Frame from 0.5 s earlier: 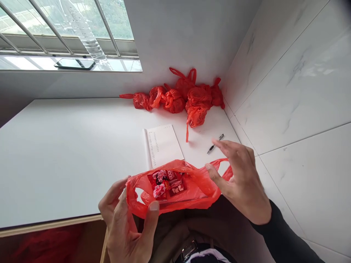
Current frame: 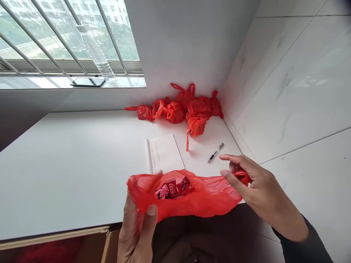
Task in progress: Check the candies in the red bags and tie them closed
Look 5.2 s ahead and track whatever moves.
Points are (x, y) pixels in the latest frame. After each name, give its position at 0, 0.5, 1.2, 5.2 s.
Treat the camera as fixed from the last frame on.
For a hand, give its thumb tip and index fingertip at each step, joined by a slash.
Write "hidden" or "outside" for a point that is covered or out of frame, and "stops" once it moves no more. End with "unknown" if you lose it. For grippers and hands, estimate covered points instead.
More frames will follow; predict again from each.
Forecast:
red plastic bag of candies: (184, 194) (197, 202) (184, 204) hidden
right hand: (224, 172)/(220, 160) (197, 201)/(181, 181) (197, 204)/(187, 190) unknown

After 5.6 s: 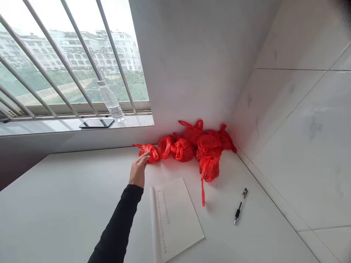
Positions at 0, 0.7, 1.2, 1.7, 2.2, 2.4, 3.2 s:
red plastic bag of candies: hidden (206, 245) outside outside outside outside outside
left hand: (149, 153)/(151, 153) outside outside outside outside outside outside

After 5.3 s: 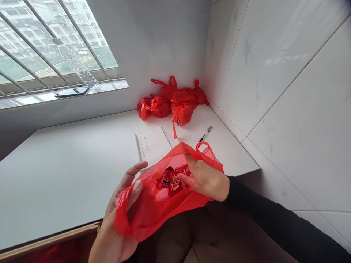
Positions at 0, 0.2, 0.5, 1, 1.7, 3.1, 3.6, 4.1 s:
red plastic bag of candies: (163, 190) (164, 182) (171, 179) (171, 183) (166, 183) (174, 177) (212, 250) (179, 219)
left hand: (147, 183)/(143, 164) (130, 185)/(137, 172) (159, 186)/(147, 175) (149, 185)/(148, 188) (140, 179)/(143, 173) (114, 205)/(108, 201) unknown
right hand: (178, 175)/(178, 158) (186, 171)/(184, 154) (181, 178)/(176, 164) (189, 177)/(182, 174) (174, 175)/(170, 167) (234, 162)/(232, 165) (184, 255)/(167, 231) (191, 200)/(184, 204)

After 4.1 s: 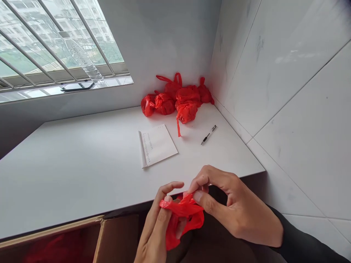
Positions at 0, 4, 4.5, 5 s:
red plastic bag of candies: (187, 112) (187, 112) (180, 116) (172, 135)
right hand: (196, 199)/(190, 203) (182, 118)/(185, 114) (180, 119)/(180, 117) (171, 149)/(168, 143)

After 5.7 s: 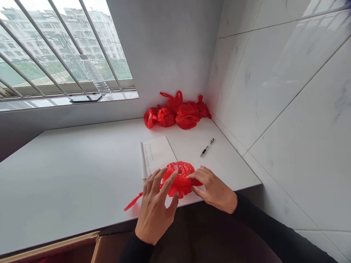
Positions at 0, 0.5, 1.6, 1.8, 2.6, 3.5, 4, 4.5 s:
red plastic bag of candies: (179, 179) (173, 185) (165, 192) (167, 192) (170, 187) (179, 189) (182, 194) (180, 189)
left hand: (174, 190)/(177, 175) (167, 184)/(167, 183) (156, 191)/(156, 189) (152, 190)/(150, 189) (144, 179)/(141, 181) (187, 194)/(188, 203) (189, 196)/(183, 187) unknown
right hand: (193, 186)/(186, 181) (186, 182)/(184, 177) (177, 193)/(179, 190) (183, 188)/(183, 189) (195, 162)/(195, 166) (210, 161)/(209, 166) (202, 180)/(201, 184) (200, 172)/(194, 174)

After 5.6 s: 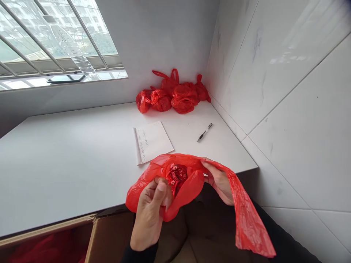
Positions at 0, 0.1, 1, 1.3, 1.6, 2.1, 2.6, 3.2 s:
red plastic bag of candies: (173, 183) (173, 182) (174, 184) (174, 185) (178, 189) (175, 187) (169, 169) (182, 169)
left hand: (165, 181)/(164, 193) (152, 184)/(158, 197) (146, 188)/(146, 199) (148, 192)/(150, 203) (156, 192)/(163, 182) (167, 184)/(161, 178) (134, 164)/(130, 168) (159, 165)/(159, 171)
right hand: (201, 159)/(192, 159) (201, 159)/(192, 160) (201, 160)/(194, 162) (204, 160)/(196, 163) (209, 164)/(199, 163) (205, 175)/(198, 166) (226, 117)/(211, 122) (225, 138)/(214, 139)

